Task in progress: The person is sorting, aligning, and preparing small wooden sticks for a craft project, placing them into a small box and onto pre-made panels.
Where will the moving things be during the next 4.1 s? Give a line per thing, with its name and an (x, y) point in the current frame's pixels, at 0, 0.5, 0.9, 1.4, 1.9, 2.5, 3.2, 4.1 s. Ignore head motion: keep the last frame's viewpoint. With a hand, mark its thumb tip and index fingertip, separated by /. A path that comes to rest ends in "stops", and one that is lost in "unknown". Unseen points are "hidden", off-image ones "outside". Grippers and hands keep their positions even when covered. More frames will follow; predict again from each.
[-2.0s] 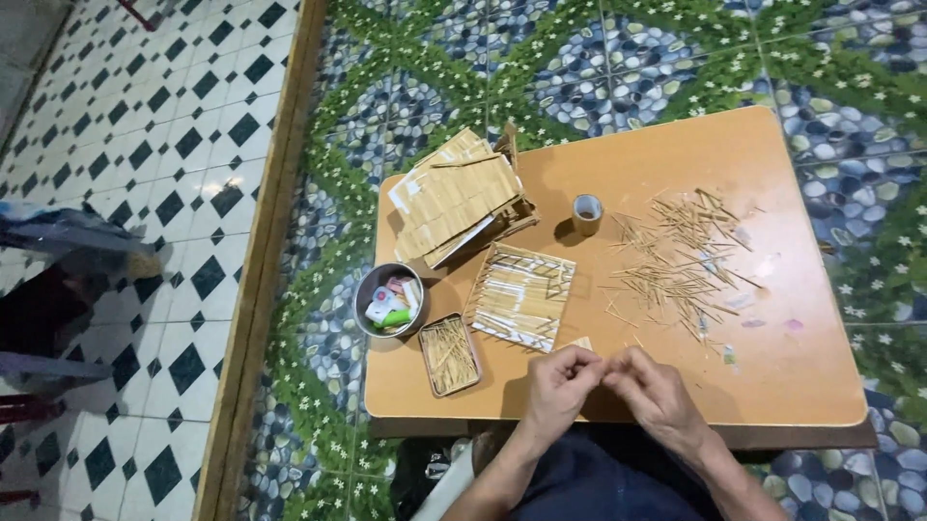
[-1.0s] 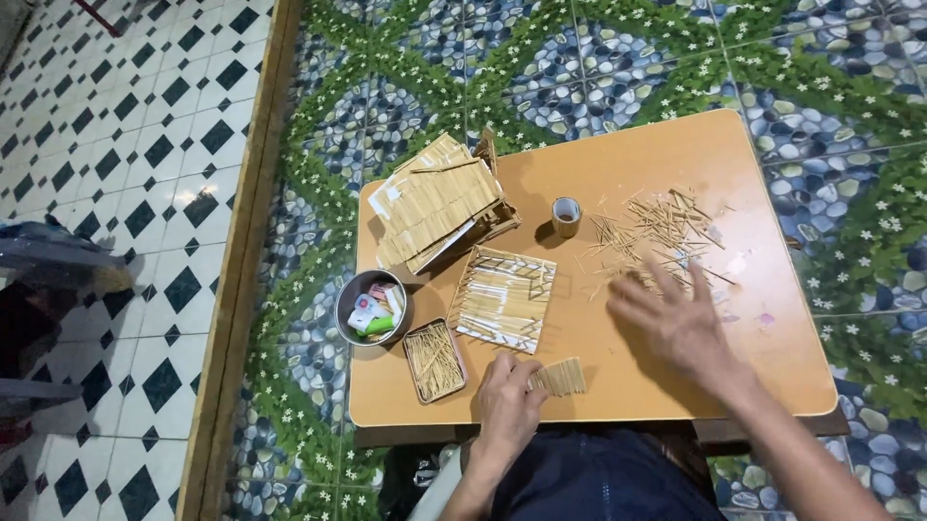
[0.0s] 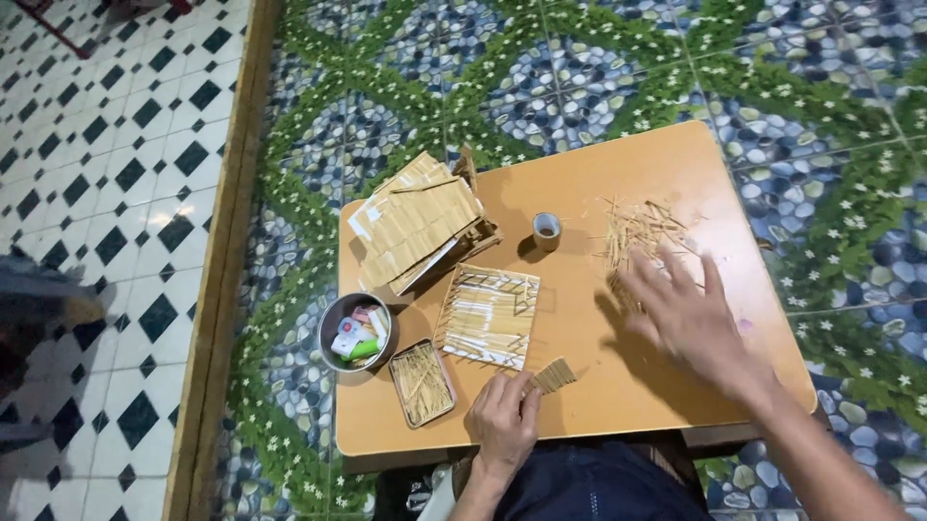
small flat panel of joined wooden sticks: (550, 378) (551, 380) (551, 379) (547, 380) (548, 377) (562, 379) (579, 367) (579, 366)
pile of loose thin wooden sticks: (642, 243) (643, 250) (640, 232) (641, 225) (634, 211) (634, 211) (634, 211) (622, 197)
left hand: (537, 386)/(531, 376) (537, 388)/(532, 381) (535, 388)/(530, 379) (536, 388)/(529, 379) (535, 387)/(530, 376) (547, 386)/(545, 381) (565, 379)/(561, 373) (564, 379)/(560, 373)
right hand: (621, 331)/(616, 273) (625, 349)/(631, 288) (598, 359)/(591, 295) (583, 262)/(574, 221) (571, 313)/(566, 252) (660, 321)/(697, 272) (649, 401)/(660, 332) (629, 240)/(651, 193)

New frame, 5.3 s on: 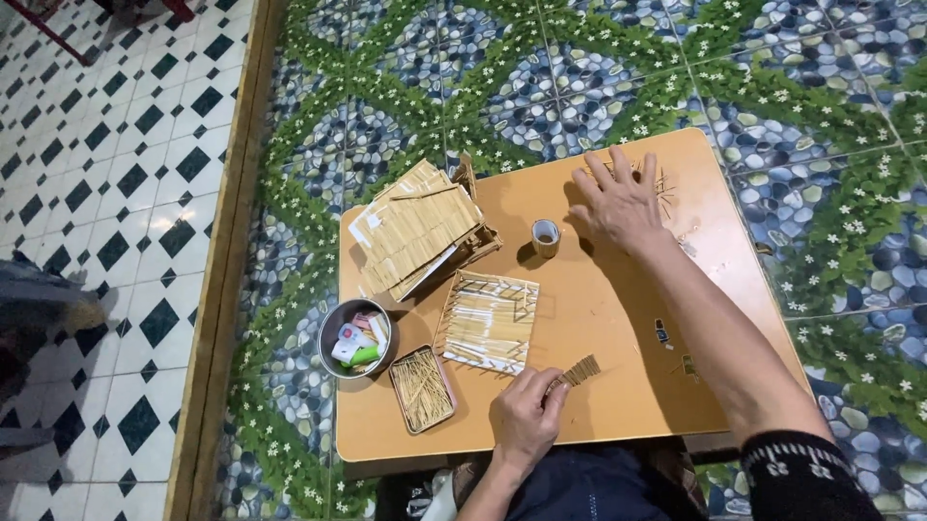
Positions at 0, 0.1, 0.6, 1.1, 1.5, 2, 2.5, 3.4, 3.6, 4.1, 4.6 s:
pile of loose thin wooden sticks: (637, 191) (644, 189) (654, 190) stops
right hand: (572, 211)/(582, 177) (573, 200)/(586, 176) (630, 186)/(632, 174) (582, 275)/(582, 226) (567, 230)/(576, 190) (598, 312)/(599, 258) (648, 270)/(652, 236) (644, 296)/(646, 243) (667, 397)/(678, 328) (618, 281)/(637, 234) (604, 269)/(613, 223)

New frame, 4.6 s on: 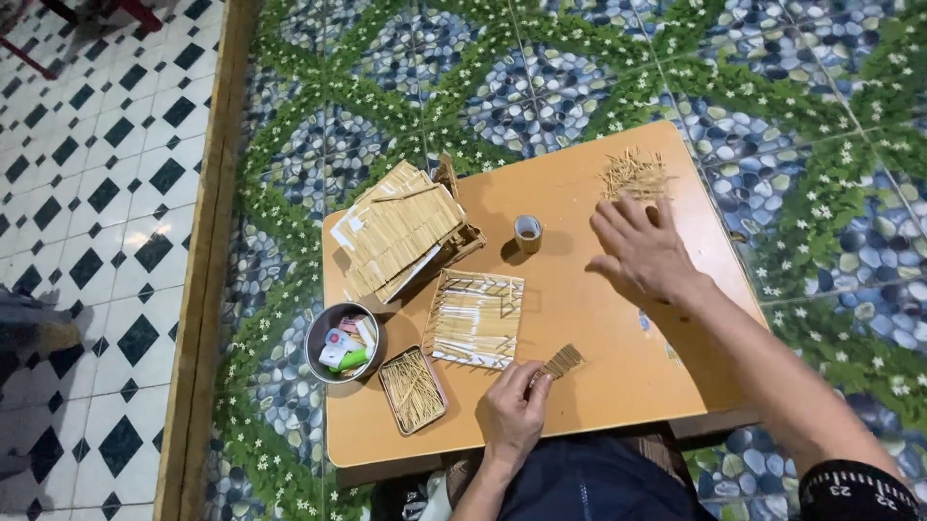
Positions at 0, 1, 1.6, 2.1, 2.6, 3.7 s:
small flat panel of joined wooden sticks: (562, 362) (548, 343) (536, 357) (539, 360) (523, 358) (439, 375)
left hand: (548, 374)/(544, 368) (537, 345)/(536, 336) (534, 369)/(515, 325) (529, 368)/(522, 342) (514, 368)/(508, 348) (421, 371)/(421, 359)
right hand: (586, 260)/(593, 214) (555, 321)/(562, 330) (566, 336)/(560, 341) (569, 339)/(565, 327) (548, 362)/(544, 341) (448, 207)/(460, 210)

